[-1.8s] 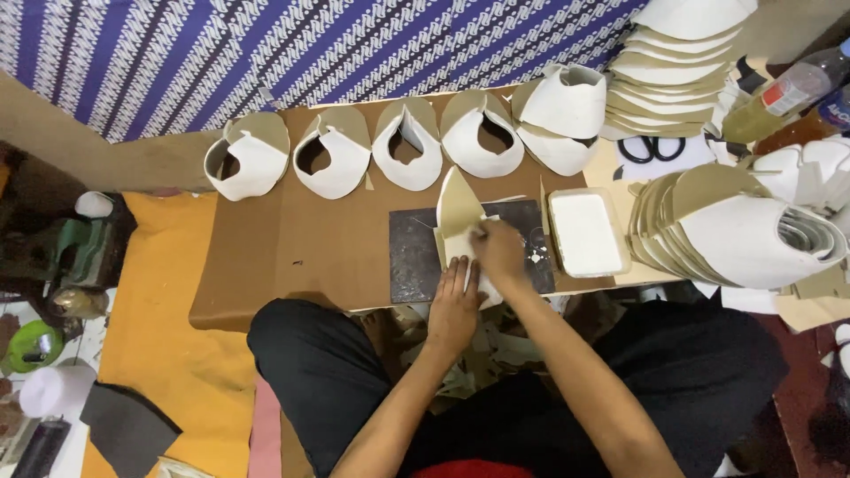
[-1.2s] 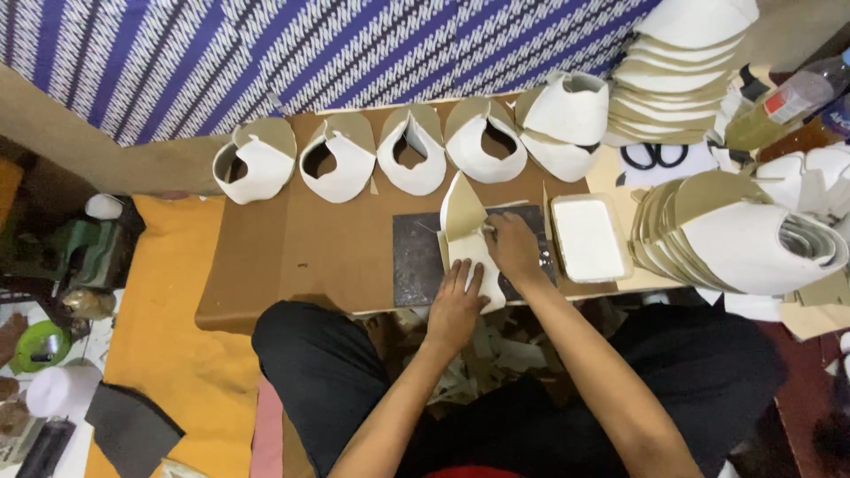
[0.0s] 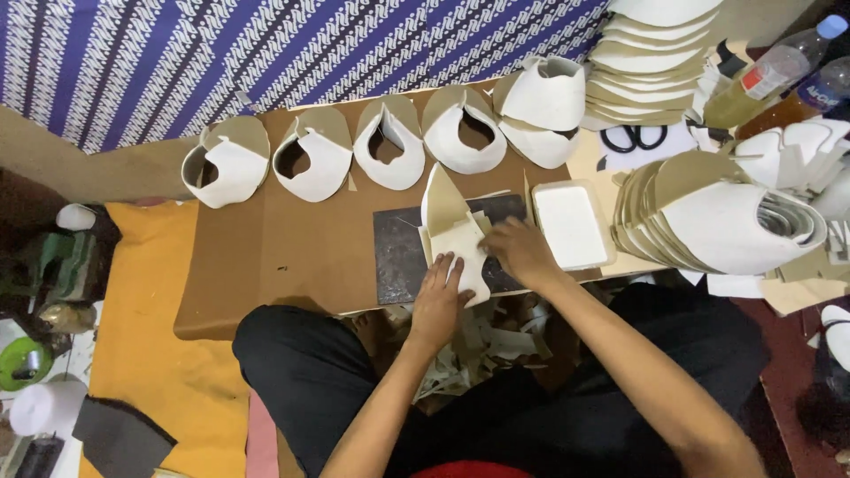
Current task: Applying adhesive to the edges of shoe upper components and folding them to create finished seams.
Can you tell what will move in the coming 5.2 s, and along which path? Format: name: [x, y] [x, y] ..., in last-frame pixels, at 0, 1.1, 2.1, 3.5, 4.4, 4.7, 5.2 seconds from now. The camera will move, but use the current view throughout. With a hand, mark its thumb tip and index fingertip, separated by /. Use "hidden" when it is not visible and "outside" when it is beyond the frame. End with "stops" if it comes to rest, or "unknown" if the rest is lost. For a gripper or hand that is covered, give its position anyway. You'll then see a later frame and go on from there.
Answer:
small whitish glue sponge: [482, 248] [441, 264] [476, 273] [479, 204] [468, 289] [467, 282] [577, 212]
left hand: [474, 293]/[461, 259] [464, 294]/[446, 286] [463, 296]/[447, 288] [463, 296]/[448, 289] [461, 298]/[447, 290] [461, 295]/[446, 289] [448, 279]/[422, 272]
right hand: [489, 247]/[486, 253] [446, 259]/[440, 263] [481, 269]/[473, 272] [473, 224]/[473, 222] [470, 278]/[468, 291] [474, 279]/[464, 284] [584, 221]/[584, 211]

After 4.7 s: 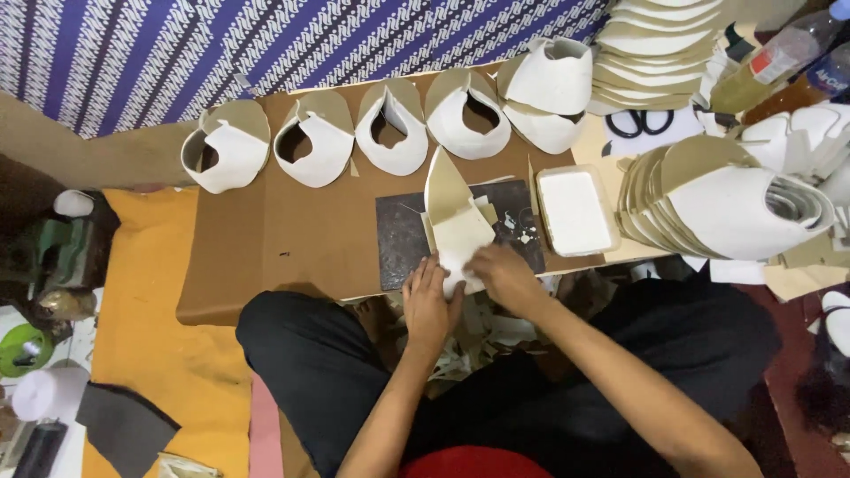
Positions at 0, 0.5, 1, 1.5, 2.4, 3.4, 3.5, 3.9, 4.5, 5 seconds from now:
white and tan shoe upper: [454, 220] [451, 231] [458, 224] [448, 207] stops
small whitish glue sponge: [469, 272] [577, 202] [574, 208] [573, 244] [489, 252] [465, 249] [454, 238] [470, 257] [473, 221] [486, 194]
left hand: [463, 285]/[449, 279] [450, 271]/[424, 264] [455, 257]/[429, 222] [449, 249]/[445, 244] [461, 263]/[449, 247] stops
right hand: [476, 269]/[466, 274] [584, 211]/[585, 201] [578, 216]/[580, 209] [578, 254]/[580, 245] [491, 258]/[491, 248] [470, 242]/[465, 249] [460, 234]/[457, 241] [480, 250]/[473, 259] [472, 227]/[474, 218] [487, 200]/[488, 191]

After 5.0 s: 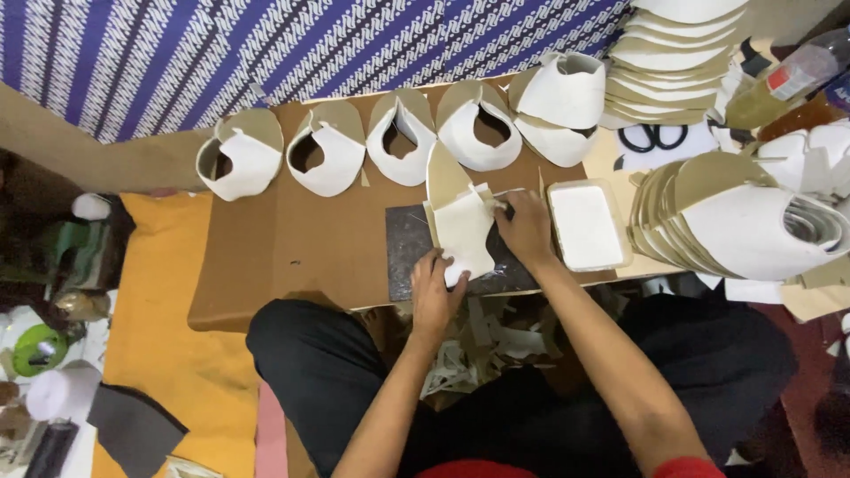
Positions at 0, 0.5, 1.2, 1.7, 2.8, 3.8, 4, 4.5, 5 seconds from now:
white and tan shoe upper: [458, 215] [454, 215] [458, 213] [458, 212] [451, 210] [470, 197] stops
small whitish glue sponge: [497, 203] [478, 195] [488, 270] [485, 275] [450, 226] [489, 236] [482, 256] [494, 229] [506, 235]
left hand: [469, 274]/[454, 261] [467, 274]/[452, 263] [469, 272]/[452, 261] [467, 274]/[452, 261] [469, 276]/[452, 262] [474, 231]/[458, 228] [472, 230]/[457, 226] [473, 229]/[458, 225] [471, 220]/[455, 223]
right hand: [497, 210]/[499, 200] [476, 209]/[476, 202] [498, 271]/[491, 269] [492, 278]/[487, 271] [453, 224]/[448, 226] [492, 235]/[489, 230] [485, 259]/[479, 253] [500, 230]/[492, 224] [507, 239]/[506, 231]

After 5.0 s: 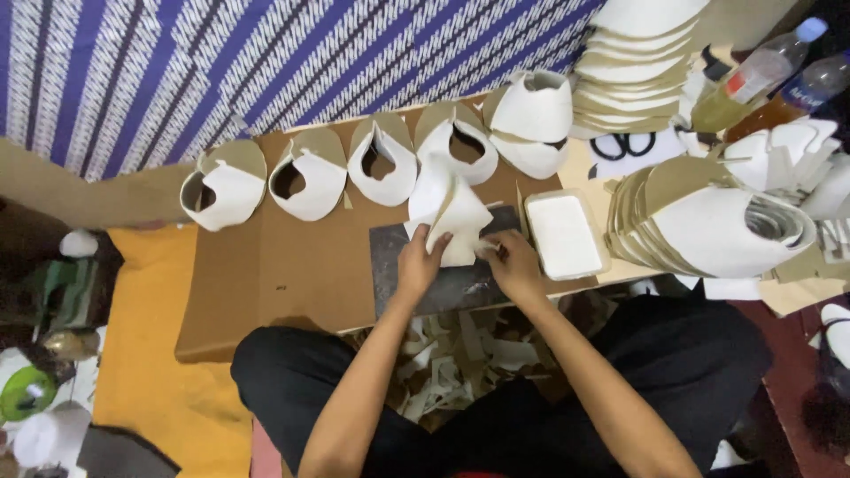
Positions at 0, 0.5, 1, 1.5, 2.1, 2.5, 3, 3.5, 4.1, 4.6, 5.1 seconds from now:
white and tan shoe upper: [446, 212] [439, 283] [438, 280] [441, 278] [436, 279] [432, 276] [437, 275] [434, 275] [432, 280] [432, 279] [437, 273]
small whitish glue sponge: [485, 247] [473, 286] [462, 267] [458, 258] [450, 248] [454, 251] [454, 237] [566, 212] [572, 236] [537, 252] [451, 215]
left hand: [450, 234]/[435, 238] [423, 234]/[425, 235] [436, 244]/[395, 208] [438, 251]/[435, 227] [428, 255]/[401, 229] [413, 260]/[423, 227] [435, 266]/[432, 248] [447, 293]/[433, 249] [442, 307]/[429, 241] [443, 305]/[430, 239] [443, 303]/[418, 242]
right hand: [486, 251]/[485, 243] [474, 288]/[468, 273] [461, 268]/[467, 261] [458, 256]/[460, 251] [451, 245]/[445, 244] [452, 252]/[449, 244] [447, 240]/[446, 230] [568, 219]/[562, 208] [575, 245]/[579, 236] [537, 255]/[537, 244] [453, 215]/[456, 221]

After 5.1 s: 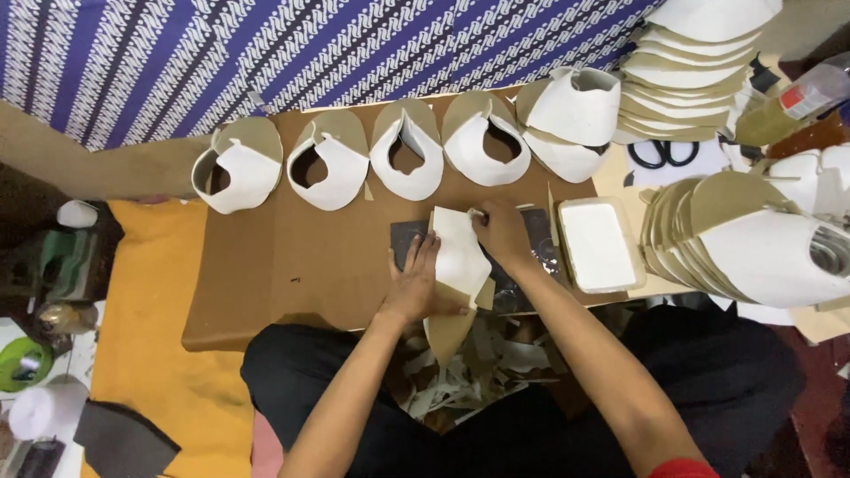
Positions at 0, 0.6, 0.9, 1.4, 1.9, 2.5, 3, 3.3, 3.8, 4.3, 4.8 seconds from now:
small whitish glue sponge: [475, 215] [432, 264] [444, 276] [459, 284] [469, 295] [484, 259] [461, 274] [466, 241] [444, 258] [432, 255] [455, 226]
right hand: [478, 216]/[480, 222] [435, 270]/[430, 264] [450, 273]/[446, 280] [464, 285]/[462, 285] [476, 301]/[470, 296] [492, 259]/[488, 254] [463, 275]/[458, 270] [467, 244]/[464, 241] [443, 258]/[440, 252] [428, 268]/[429, 259] [455, 230]/[454, 230]

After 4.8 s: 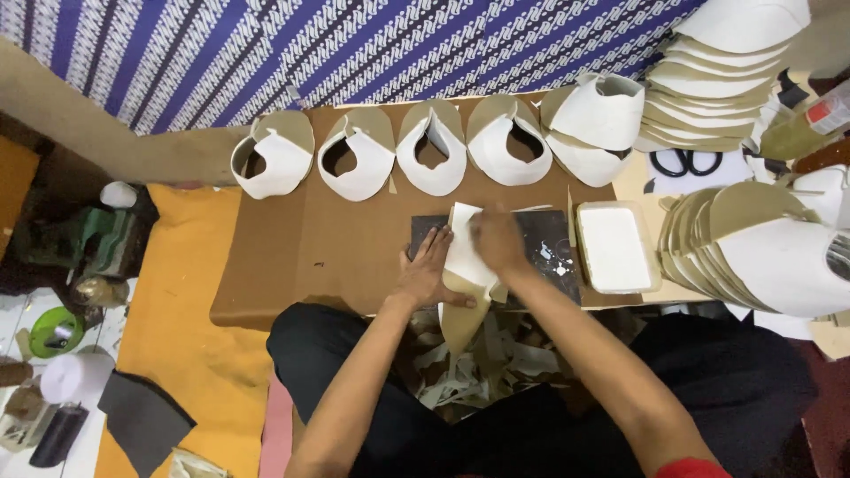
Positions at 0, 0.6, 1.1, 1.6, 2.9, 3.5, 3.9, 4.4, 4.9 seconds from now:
small whitish glue sponge: [474, 223] [494, 213] [489, 251] [479, 281] [471, 271] [450, 243] [477, 238] [504, 203] [494, 258]
right hand: [474, 227]/[473, 228] [492, 217]/[495, 212] [498, 250]/[488, 255] [483, 286]/[478, 281] [468, 273]/[468, 269] [451, 244]/[453, 240] [477, 242]/[480, 237] [507, 204]/[513, 206] [502, 260]/[494, 259]

